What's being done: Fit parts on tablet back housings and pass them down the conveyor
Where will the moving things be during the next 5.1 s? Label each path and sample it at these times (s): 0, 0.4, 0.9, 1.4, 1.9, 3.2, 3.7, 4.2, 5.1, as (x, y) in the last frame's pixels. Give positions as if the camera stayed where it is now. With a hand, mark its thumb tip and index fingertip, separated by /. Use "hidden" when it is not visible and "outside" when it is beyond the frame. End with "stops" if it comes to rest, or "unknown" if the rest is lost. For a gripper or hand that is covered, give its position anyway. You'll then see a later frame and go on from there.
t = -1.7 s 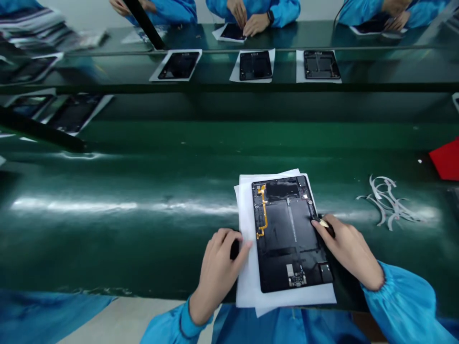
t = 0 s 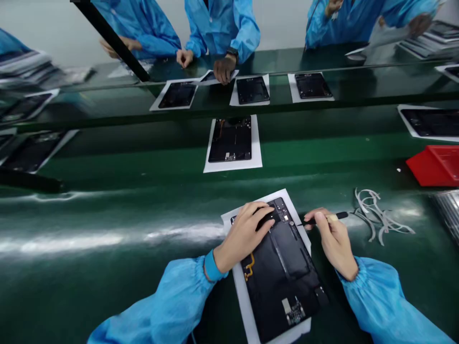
black tweezers with cream tape grip: (328, 219) (321, 225) (320, 224) (312, 212) (308, 215) (316, 216) (342, 211) (301, 336) outside
left hand: (272, 221)/(275, 211) (288, 216)/(289, 210) (279, 225)/(280, 228) (279, 224)/(280, 227) (278, 225)/(279, 227) (277, 223)/(277, 208) (270, 235)/(271, 221) (276, 330)/(275, 327) (294, 326)/(307, 337)
right hand: (316, 213)/(306, 219) (302, 223)/(303, 223) (300, 222)/(300, 222) (293, 216)/(293, 216) (291, 220)/(291, 220) (299, 220)/(300, 220) (333, 206)/(318, 210) (290, 315)/(270, 300) outside/(302, 321)

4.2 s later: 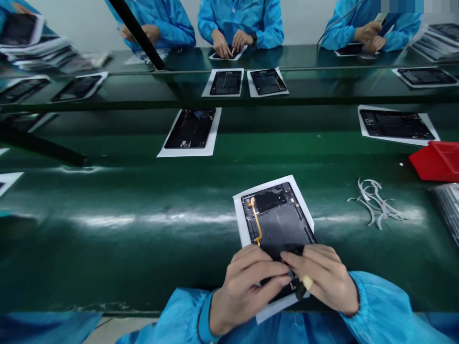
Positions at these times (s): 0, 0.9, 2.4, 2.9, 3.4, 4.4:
black tweezers with cream tape grip: (306, 284) (319, 327) (325, 320) (351, 231) (425, 207) (313, 252)
thin white backing strip: hidden (303, 265) (307, 265) (315, 255) hidden hidden
left hand: (284, 277)/(285, 274) (298, 281)/(309, 291) (303, 289)/(310, 289) unknown
right hand: (296, 270)/(279, 257) (328, 307)/(306, 277) (330, 300)/(313, 282) (330, 235)/(328, 242) (396, 208)/(415, 221) (311, 241)/(300, 238)

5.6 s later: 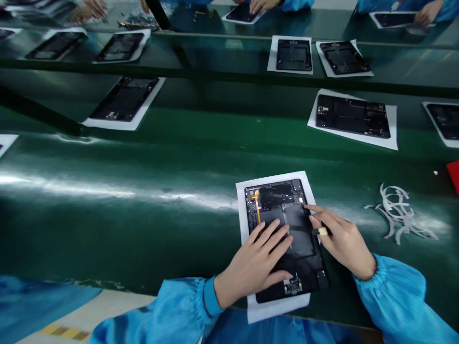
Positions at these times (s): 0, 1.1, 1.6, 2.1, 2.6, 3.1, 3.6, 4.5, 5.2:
black tablet back housing on white sheet: (285, 240) (257, 233) (233, 122) (170, 109) stops
black tablet back housing on white sheet: (353, 116) (353, 116) (353, 116) (353, 116) (328, 112) (296, 189) (290, 233) stops
black tweezers with cream tape grip: (321, 231) (314, 223) (311, 219) (306, 222) (326, 215) (335, 217) (345, 220) (352, 213) (349, 213)
left hand: (291, 278)/(292, 240) (244, 233)/(239, 219) (231, 111)/(233, 110) (282, 116)/(279, 104) (286, 113)/(282, 112) (295, 227)/(287, 200) (315, 286)/(321, 280) (305, 201)/(307, 204) (303, 203)/(305, 205)
right hand: (312, 223)/(307, 222) (313, 222)/(312, 229) (312, 218)/(310, 225) (308, 222)/(305, 226) (320, 210)/(319, 223) unknown

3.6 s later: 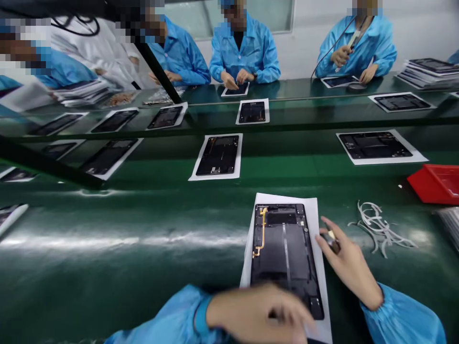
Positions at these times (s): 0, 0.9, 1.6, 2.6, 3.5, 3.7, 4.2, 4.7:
black tweezers with cream tape grip: (331, 238) (333, 230) (330, 230) (326, 227) (332, 231) (333, 229) (342, 226) (341, 230)
left hand: (305, 304)/(313, 300) (295, 224)/(297, 227) (293, 226)/(295, 228) (294, 227)/(295, 228) (295, 224)/(296, 223) (295, 224)/(297, 224) (280, 227)/(281, 218) (288, 232)/(287, 222)
right hand: (320, 237)/(320, 224) (322, 225)/(319, 224) (314, 226)/(316, 221) (310, 225)/(310, 227) (315, 227)/(316, 229) (315, 226)/(316, 229) (323, 222)/(325, 221) (333, 226)/(322, 227)

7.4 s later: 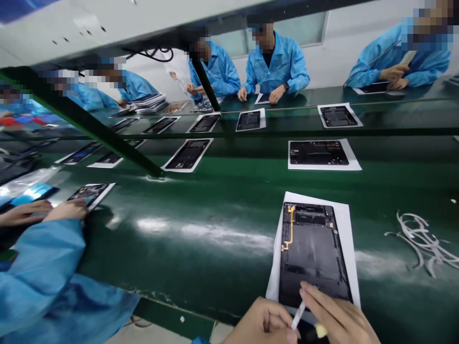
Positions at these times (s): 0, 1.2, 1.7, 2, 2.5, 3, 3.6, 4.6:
black tweezers with cream tape grip: (321, 331) (361, 278) (454, 247) (391, 257) (338, 261) (338, 261) (338, 261) (325, 248)
thin white backing strip: (298, 316) (335, 282) (435, 229) hidden hidden hidden hidden hidden
right hand: (322, 332)/(305, 299) (358, 275)/(346, 269) (437, 241)/(451, 265) (385, 252)/(380, 251) (341, 259)/(328, 246) (341, 259)/(327, 246) (340, 259)/(327, 246) (319, 244)/(314, 230)

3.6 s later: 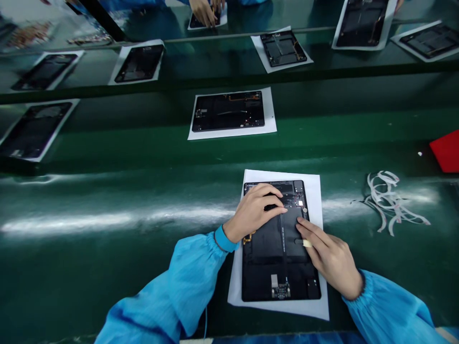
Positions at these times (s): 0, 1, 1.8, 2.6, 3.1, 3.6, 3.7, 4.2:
black tablet back housing on white sheet: (280, 240) (280, 240) (280, 240) (283, 191) (266, 96) stops
black tablet back housing on white sheet: (228, 111) (228, 111) (228, 111) (228, 111) (228, 111) (157, 106) (151, 105) hidden
black tweezers with cream tape grip: (306, 243) (293, 229) (313, 213) (324, 209) (316, 209) stops
left hand: (286, 210)/(283, 210) (270, 201)/(270, 197) (270, 282)/(274, 247) (254, 175)/(252, 164) (237, 112)/(230, 99) (217, 121)/(210, 114) (209, 120)/(201, 112) (37, 80)/(26, 97)
right hand: (309, 240)/(296, 227) (287, 226)/(282, 210) (310, 207)/(305, 205) (318, 207)/(316, 213) (316, 210)/(311, 213) (315, 208)/(311, 214) (314, 207)/(311, 212) (313, 207)/(314, 218)

